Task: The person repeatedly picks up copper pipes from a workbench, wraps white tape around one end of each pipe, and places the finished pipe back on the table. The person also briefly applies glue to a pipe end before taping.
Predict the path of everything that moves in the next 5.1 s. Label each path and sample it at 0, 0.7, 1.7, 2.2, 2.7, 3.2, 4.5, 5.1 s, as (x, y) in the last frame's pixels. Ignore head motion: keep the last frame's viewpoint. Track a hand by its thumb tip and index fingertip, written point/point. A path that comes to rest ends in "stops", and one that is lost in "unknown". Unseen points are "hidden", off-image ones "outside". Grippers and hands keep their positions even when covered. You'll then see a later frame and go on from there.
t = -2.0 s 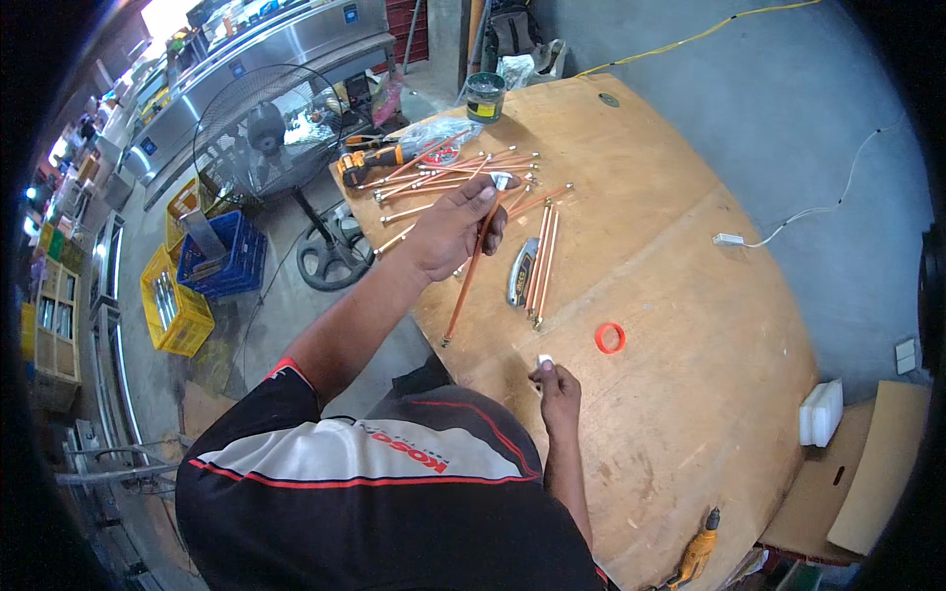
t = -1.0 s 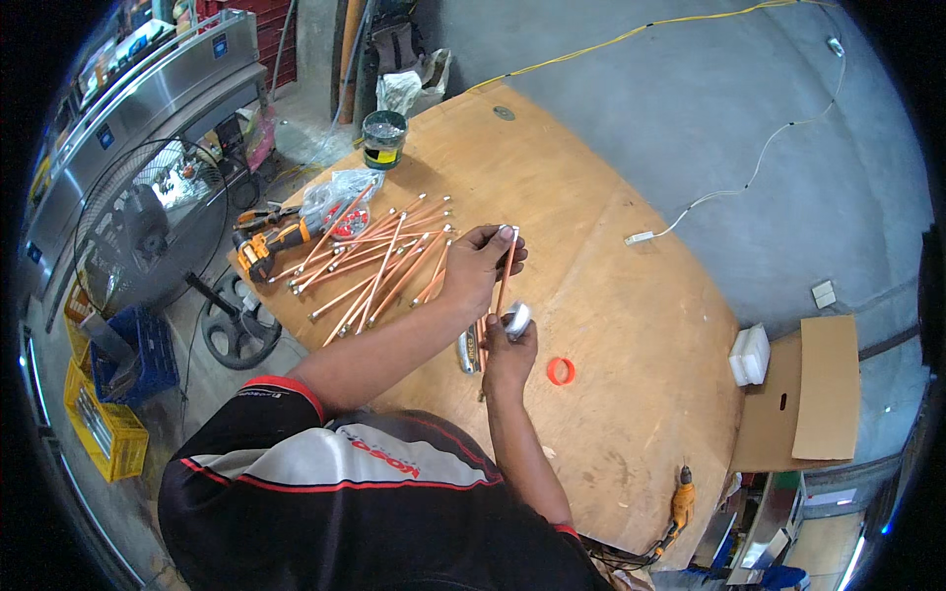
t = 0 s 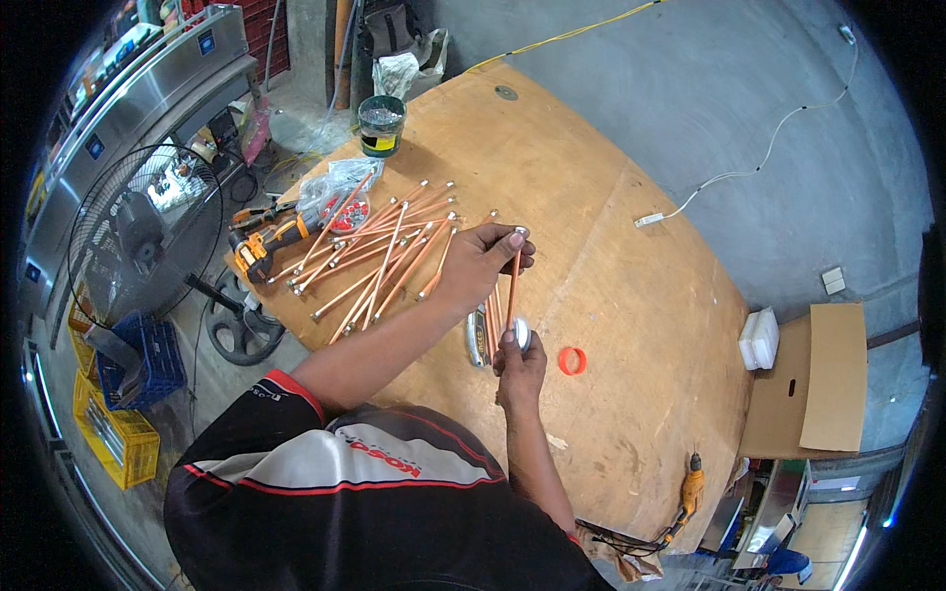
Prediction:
copper pipe with end nuts: (511, 307) (574, 322) (526, 302) (511, 332) (510, 348) (484, 417) (551, 447) (533, 451)
white thread tape roll: (520, 334) (563, 325) (540, 324) (550, 370) (552, 374) (558, 418) (609, 431) (599, 443)
left hand: (520, 231)/(524, 237) (493, 380)/(496, 368) (475, 298)/(476, 285) (514, 331)/(526, 318) (526, 366)/(532, 335) (537, 435)/(550, 414) (588, 447)/(582, 437) (576, 464)/(569, 448)
right hand: (506, 330)/(509, 335) (582, 321)/(567, 323) (550, 323)/(538, 319) (542, 393)/(531, 367) (540, 393)/(535, 368) (560, 468)/(550, 405) (578, 486)/(602, 421) (587, 445)/(594, 436)

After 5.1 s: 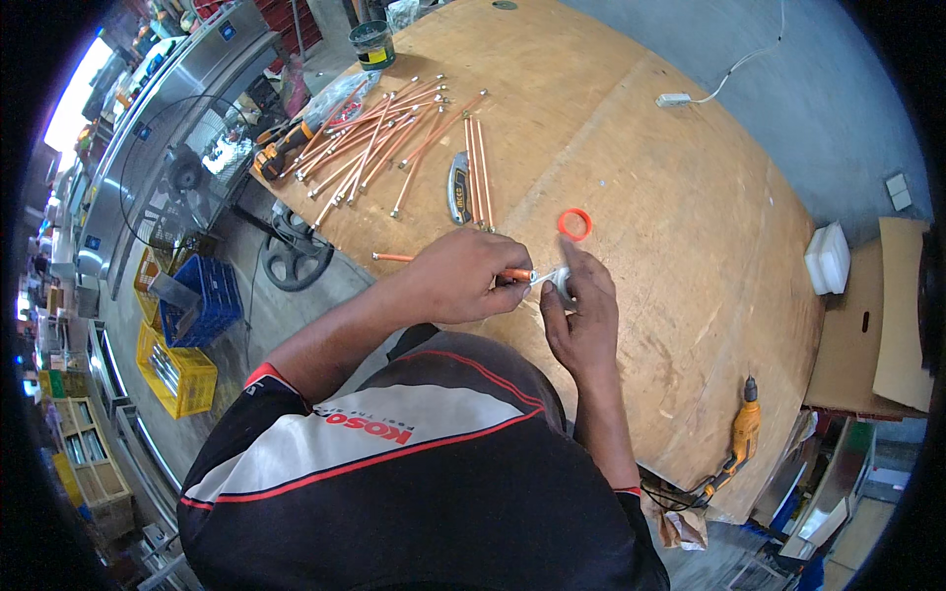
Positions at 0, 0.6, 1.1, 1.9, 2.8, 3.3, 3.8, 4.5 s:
copper pipe with end nuts: (455, 267) (493, 258) (456, 274) (460, 274) (428, 281) (406, 270) (413, 273) (408, 278)
white thread tape roll: (563, 282) (547, 265) (554, 265) (557, 265) (549, 264) (555, 278) (541, 304) (530, 299)
left hand: (517, 296)/(512, 277) (524, 261)/(534, 234) (533, 268)/(540, 238) (534, 267)/(542, 249) (529, 307)/(530, 298) (514, 310)/(506, 299) (519, 261)/(511, 261) (513, 304)/(502, 282)
right hand: (545, 283)/(555, 272) (545, 269)/(542, 265) (548, 263)/(546, 263) (550, 260)/(547, 260) (538, 300)/(535, 250) (563, 321)/(530, 281) (535, 344)/(519, 318) (548, 316)/(517, 310)

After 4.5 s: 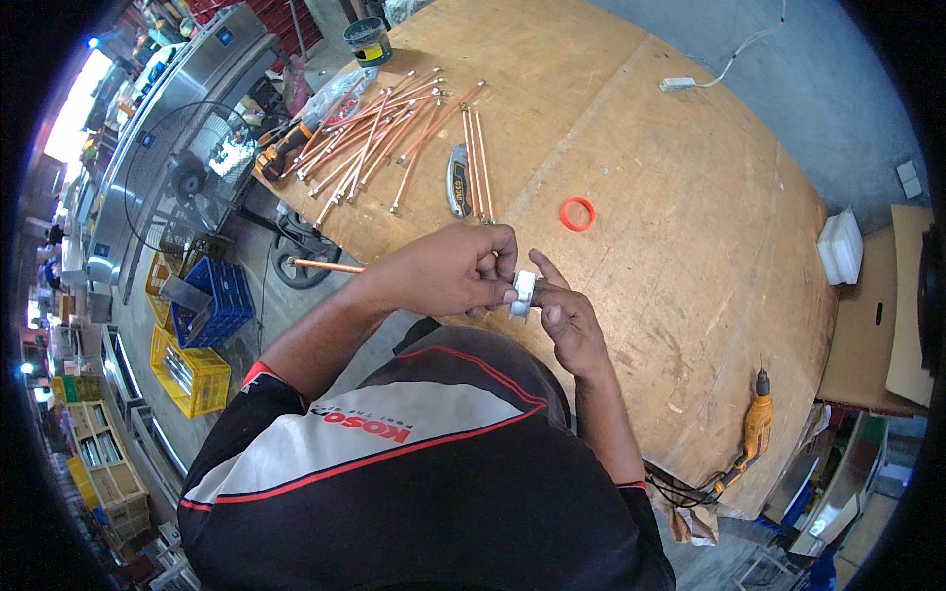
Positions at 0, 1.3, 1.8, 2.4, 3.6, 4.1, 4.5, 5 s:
copper pipe with end nuts: (399, 275) (406, 284) (421, 286) (416, 294) (422, 298) (406, 289) (407, 285) (421, 279)
white thread tape roll: (523, 293) (534, 296) (537, 294) (533, 283) (537, 290) (540, 278) (542, 280) (537, 286)
left hand: (507, 298)/(495, 276) (503, 266)/(507, 232) (511, 262)/(505, 233) (513, 310)/(506, 277) (520, 310)/(503, 285) (513, 302)/(490, 285) (507, 273)/(488, 263) (518, 260)/(498, 249)
right hand: (541, 310)/(513, 304) (528, 329)/(510, 310) (532, 321)/(520, 307) (542, 323)/(526, 285) (553, 305)/(524, 291) (556, 313)/(522, 283) (561, 318)/(524, 288) (522, 312)/(528, 292)

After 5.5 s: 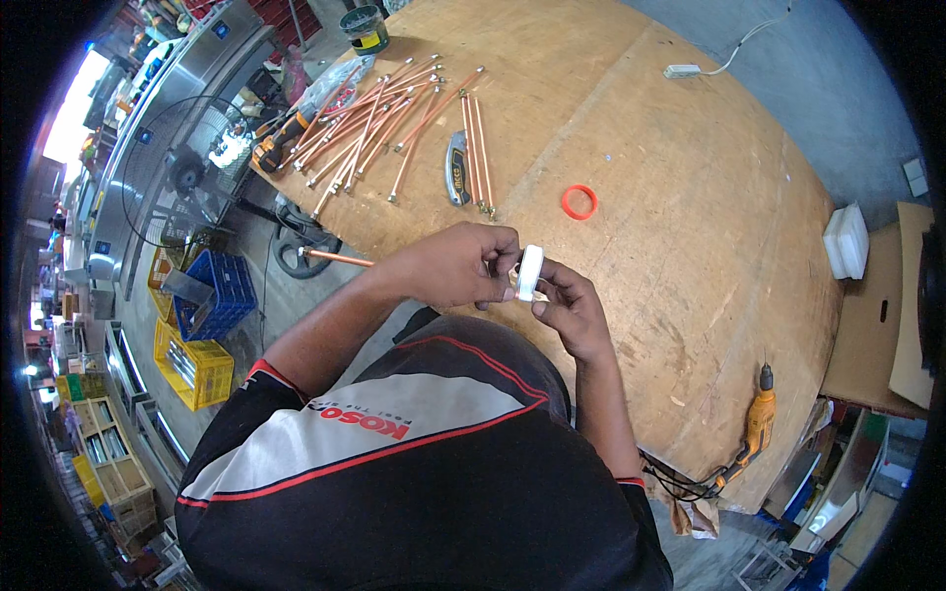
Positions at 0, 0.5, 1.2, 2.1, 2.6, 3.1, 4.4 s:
copper pipe with end nuts: (408, 272) (414, 279) (485, 258) (494, 268) (482, 265) (401, 224) (459, 183)
white thread tape roll: (529, 272) (549, 268) (544, 281) (545, 286) (532, 284) (559, 277) (565, 279)
left hand: (510, 293)/(496, 275) (517, 263)/(502, 252) (521, 255)/(529, 242) (518, 270)/(529, 262) (495, 271)/(506, 264) (425, 148)/(444, 141) (426, 117)/(431, 116)
right hand: (533, 310)/(522, 267) (538, 308)/(529, 276) (535, 310)/(537, 294) (542, 307)/(539, 296) (527, 275)/(538, 293) (547, 277)/(565, 264) (463, 186)/(471, 189)

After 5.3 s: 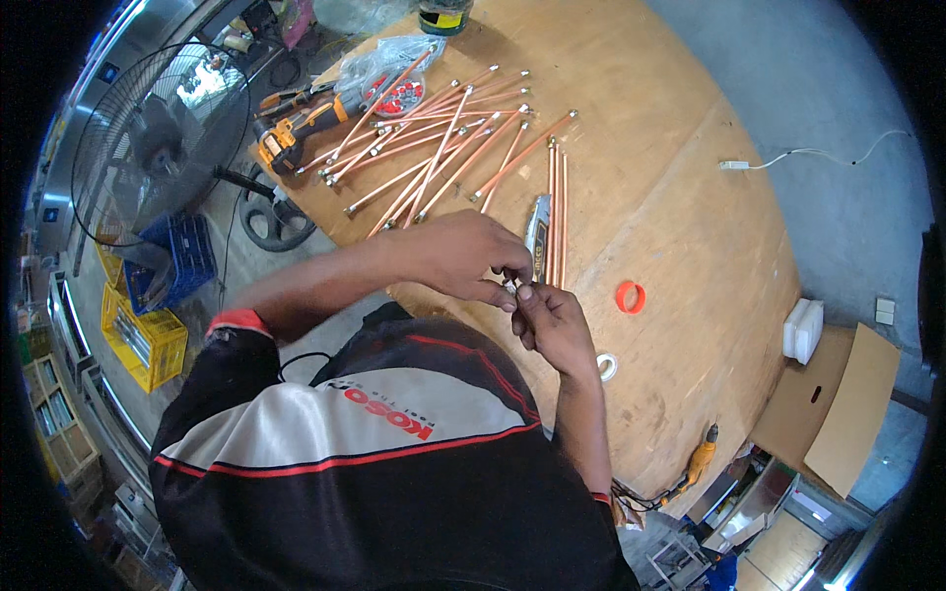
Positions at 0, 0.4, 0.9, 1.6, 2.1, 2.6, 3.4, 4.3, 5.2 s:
copper pipe with end nuts: (511, 290) (479, 353) (483, 355) (494, 302) (516, 159) stops
white thread tape roll: (605, 366) (605, 366) (605, 366) (605, 366) (605, 366) (605, 366) (605, 366) (605, 366) (617, 432)
copper pipe with end nuts: (565, 225) (565, 225) (565, 225) (565, 225) (565, 225) (584, 225) (489, 336) (510, 300) (642, 445)
left hand: (508, 312)/(518, 280) (464, 366)/(452, 333) (468, 367)/(459, 336) (445, 264)/(445, 237) (429, 270)/(431, 249) (486, 227)/(488, 210) (477, 331)/(496, 325) (532, 315)/(538, 293) (626, 460)/(641, 408)
right hand: (523, 286)/(511, 305) (489, 358)/(491, 370) (499, 358)/(502, 369) (530, 346)/(526, 339) (510, 204)/(522, 197) (561, 256)/(563, 257) (544, 340)/(546, 333) unknown

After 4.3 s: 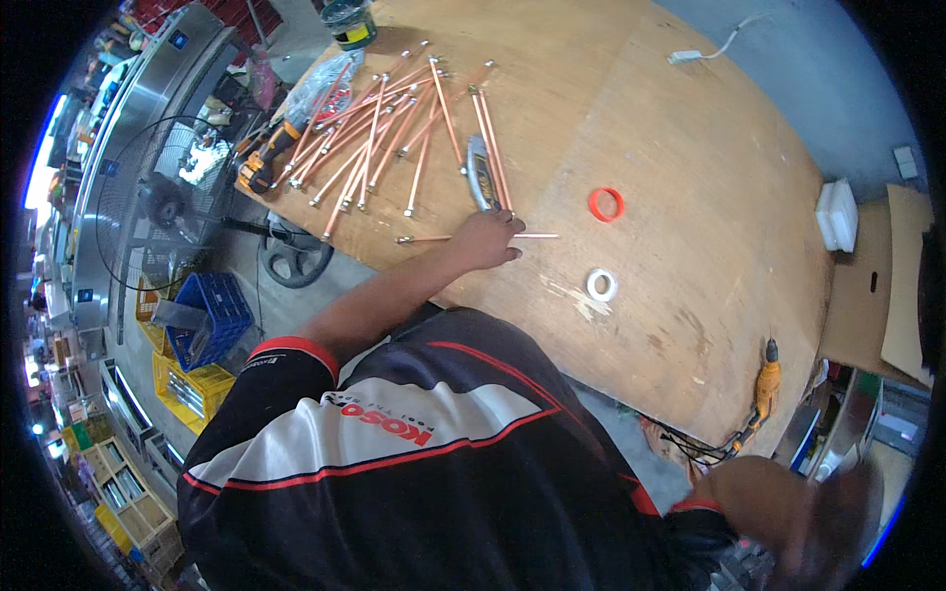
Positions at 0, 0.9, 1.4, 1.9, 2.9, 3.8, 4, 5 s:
white thread tape roll: (602, 285) (601, 331) (620, 347) (612, 334) (662, 296) (652, 282) (643, 261) (637, 289)
copper pipe with end nuts: (480, 238) (606, 316) (613, 334) (625, 302) (626, 304) (577, 328) (572, 339) (513, 322)
left hand: (514, 253)/(516, 231) (603, 351)/(621, 293) (606, 370)/(619, 321) (628, 326)/(622, 316) (622, 292)/(616, 266) (628, 305)/(644, 277) (625, 317)/(640, 289) (586, 329)/(593, 315)

